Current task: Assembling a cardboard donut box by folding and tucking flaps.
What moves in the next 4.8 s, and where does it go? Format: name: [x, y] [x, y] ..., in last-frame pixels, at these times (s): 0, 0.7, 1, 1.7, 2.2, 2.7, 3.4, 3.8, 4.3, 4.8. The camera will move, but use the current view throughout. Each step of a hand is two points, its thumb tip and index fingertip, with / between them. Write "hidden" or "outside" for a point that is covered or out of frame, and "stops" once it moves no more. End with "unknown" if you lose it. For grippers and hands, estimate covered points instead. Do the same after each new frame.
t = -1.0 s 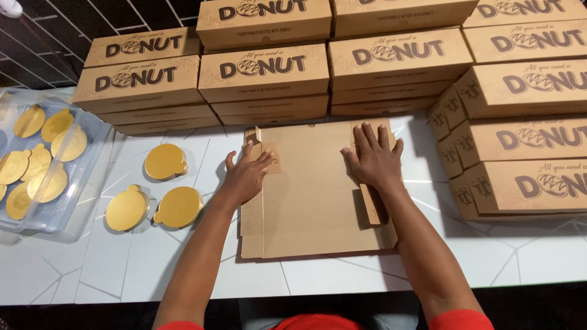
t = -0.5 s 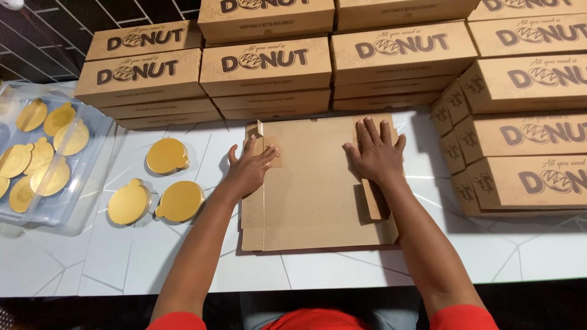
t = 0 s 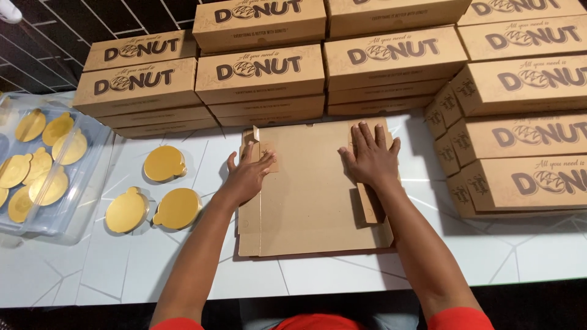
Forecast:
left hand: [267, 169]/[273, 156] [265, 156]/[269, 144] [269, 171]/[275, 158] [266, 161]/[271, 148] [266, 163]/[271, 150] [267, 165]/[272, 151] [268, 154]/[270, 141] stops

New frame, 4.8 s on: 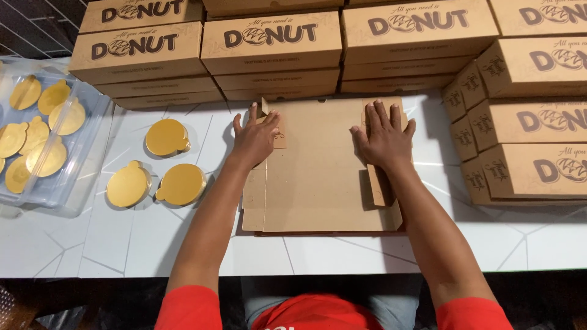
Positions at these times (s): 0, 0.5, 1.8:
left hand: [274, 132]/[278, 118] [274, 132]/[278, 118] [277, 145]/[283, 131]

